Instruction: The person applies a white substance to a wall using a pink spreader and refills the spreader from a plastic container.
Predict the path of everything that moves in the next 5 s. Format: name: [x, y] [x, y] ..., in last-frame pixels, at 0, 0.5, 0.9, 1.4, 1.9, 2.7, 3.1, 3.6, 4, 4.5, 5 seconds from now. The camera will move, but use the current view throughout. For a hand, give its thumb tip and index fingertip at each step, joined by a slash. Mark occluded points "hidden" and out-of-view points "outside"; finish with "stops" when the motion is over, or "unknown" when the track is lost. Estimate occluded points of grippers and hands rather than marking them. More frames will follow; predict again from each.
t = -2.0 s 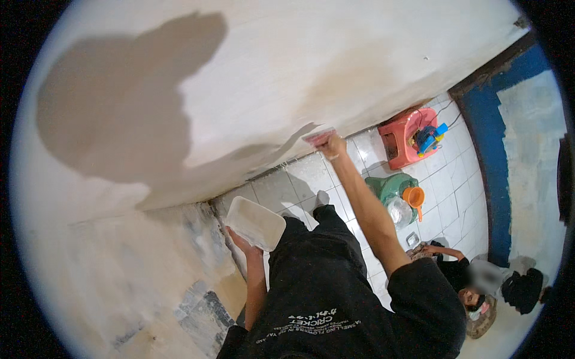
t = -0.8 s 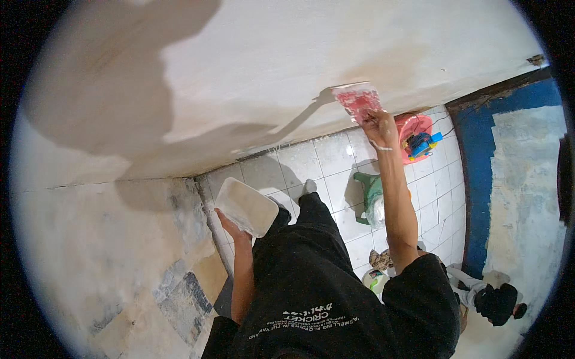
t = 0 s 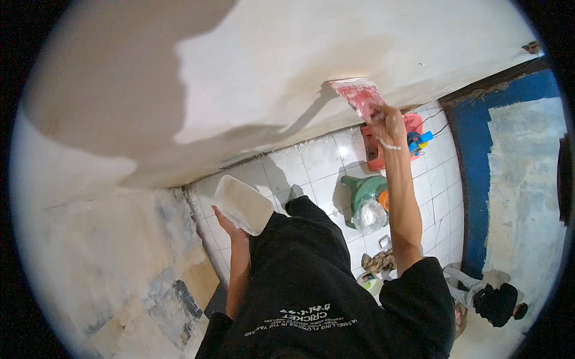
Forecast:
pink spreader: [359, 96] [353, 74] [331, 102] [311, 138] [329, 95] [323, 119] [302, 120] [309, 124] [310, 126] [326, 120] [369, 69]
white plastic container: [243, 205] [247, 198] [253, 191] [252, 201] [248, 208] [248, 212] [244, 210] [248, 212] [250, 210] [253, 207] [254, 196]
left hand: [212, 207]/[225, 194] [218, 204]/[228, 187] [221, 196]/[233, 179] [219, 209]/[231, 191] [219, 217]/[228, 199] [221, 220]/[228, 201] [215, 220]/[222, 201] [219, 222]/[228, 203] [220, 219]/[228, 201] [224, 215]/[232, 198] [225, 203]/[236, 186]
right hand: [374, 102]/[364, 96] [374, 76]/[362, 69] [335, 101]/[327, 103] [315, 127]/[306, 128] [345, 113]/[334, 103] [337, 122]/[327, 119] [309, 124]/[302, 114] [317, 123]/[310, 120] [319, 127]/[313, 128] [336, 130]/[329, 125] [394, 73]/[377, 68]

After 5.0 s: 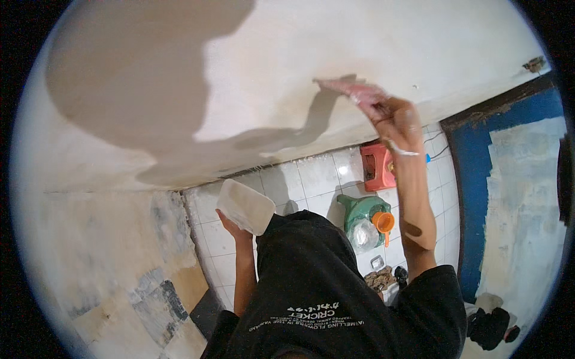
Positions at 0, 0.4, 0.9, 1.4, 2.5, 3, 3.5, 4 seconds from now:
pink spreader: [357, 91] [359, 137] [367, 128] [381, 127] [377, 168] [387, 153] [388, 104] [377, 129]
white plastic container: [245, 207] [241, 219] [247, 243] [291, 216] [358, 171] [354, 162] [329, 173] [310, 192]
left hand: [217, 211]/[229, 196] [214, 222]/[224, 208] [219, 247]/[228, 231] [255, 216]/[272, 199] [332, 157]/[345, 152] [325, 150]/[337, 145] [299, 168]/[313, 158] [280, 192]/[290, 180]
right hand: [381, 94]/[364, 89] [366, 127]/[358, 122] [378, 122]/[365, 118] [398, 135]/[393, 131] [383, 163]/[383, 157] [398, 157]/[393, 153] [390, 102]/[387, 97] [385, 120]/[376, 121]

